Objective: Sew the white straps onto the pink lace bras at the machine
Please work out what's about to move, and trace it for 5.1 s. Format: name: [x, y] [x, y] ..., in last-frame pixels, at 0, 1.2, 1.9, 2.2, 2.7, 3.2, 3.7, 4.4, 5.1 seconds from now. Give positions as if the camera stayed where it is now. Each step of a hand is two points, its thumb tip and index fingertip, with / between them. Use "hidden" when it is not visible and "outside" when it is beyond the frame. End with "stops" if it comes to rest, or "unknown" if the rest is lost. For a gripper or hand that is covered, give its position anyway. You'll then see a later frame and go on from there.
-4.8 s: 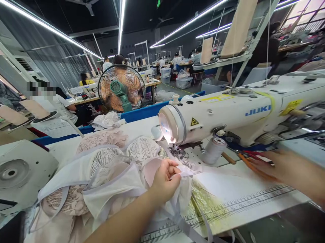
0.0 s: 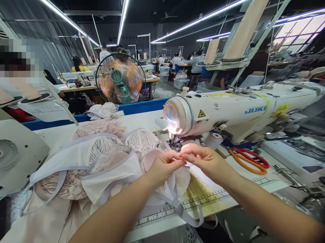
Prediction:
pink lace bra with white straps: [161, 170] [161, 164] [162, 163] [165, 163] [163, 163] [164, 162] stops
left hand: [187, 161]/[186, 163] [186, 165]/[178, 168] [179, 158]/[174, 160] [184, 164]/[176, 161] [176, 163]/[174, 158] [172, 160]/[177, 160] [173, 160]/[176, 161] [174, 160]/[176, 161] [179, 161]/[182, 163]
right hand: [182, 155]/[183, 161] [211, 147]/[204, 145] [182, 155]/[176, 158] [183, 157]/[177, 160] [184, 154]/[177, 154] [189, 158]/[182, 162] [188, 158]/[183, 163] [187, 158]/[185, 165] [187, 158]/[186, 165]

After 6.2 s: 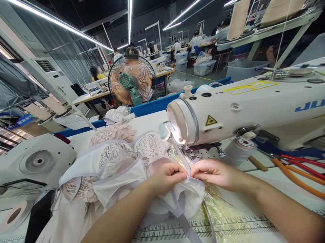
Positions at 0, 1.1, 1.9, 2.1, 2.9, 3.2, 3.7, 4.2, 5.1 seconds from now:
left hand: [189, 176]/[186, 181] [192, 178]/[187, 179] [193, 179]/[188, 179] [194, 180]/[190, 181] [194, 181]/[190, 182] [195, 181]/[191, 182] [192, 183]/[188, 181] [185, 179]/[189, 184] [183, 179]/[185, 184]
right hand: [193, 175]/[190, 181] [196, 176]/[194, 181] [198, 176]/[195, 182] [197, 176]/[195, 183] [195, 176]/[194, 184] [195, 178]/[194, 185] [195, 178]/[192, 184] [200, 178]/[199, 186] [201, 181]/[196, 188]

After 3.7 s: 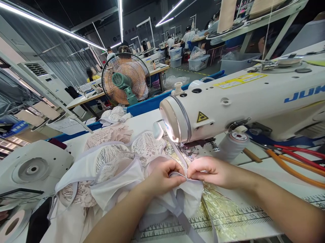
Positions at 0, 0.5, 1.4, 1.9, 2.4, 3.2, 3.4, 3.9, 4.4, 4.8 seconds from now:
left hand: [188, 180]/[184, 179] [181, 177]/[185, 182] [179, 178]/[181, 182] [178, 177]/[181, 183] [178, 177]/[181, 183] [179, 177]/[181, 183] [179, 177]/[181, 183] [179, 179]/[181, 183] [184, 177]/[185, 178] [187, 180]/[186, 183]
right hand: [191, 175]/[188, 182] [195, 175]/[195, 183] [196, 179]/[191, 186] [196, 174]/[193, 180] [196, 175]/[192, 181] [196, 174]/[193, 181] [196, 174]/[193, 181] [196, 175]/[189, 181] [189, 168]/[190, 175] [188, 175]/[188, 181]

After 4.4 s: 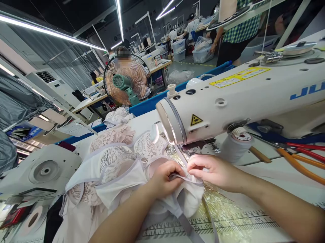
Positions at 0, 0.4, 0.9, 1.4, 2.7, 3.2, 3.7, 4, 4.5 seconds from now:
right hand: [188, 170]/[190, 177] [187, 176]/[188, 183] [188, 176]/[188, 183] [189, 176]/[188, 183] [192, 176]/[189, 184] [190, 177]/[190, 184] [186, 175]/[186, 172] [189, 175]/[183, 172] [195, 168]/[193, 173]

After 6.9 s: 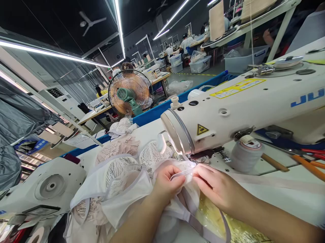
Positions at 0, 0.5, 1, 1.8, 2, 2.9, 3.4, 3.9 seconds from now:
right hand: [196, 175]/[197, 185] [194, 179]/[196, 189] [196, 178]/[197, 188] [197, 178]/[201, 190] [196, 179]/[201, 190] [196, 179]/[202, 191] stops

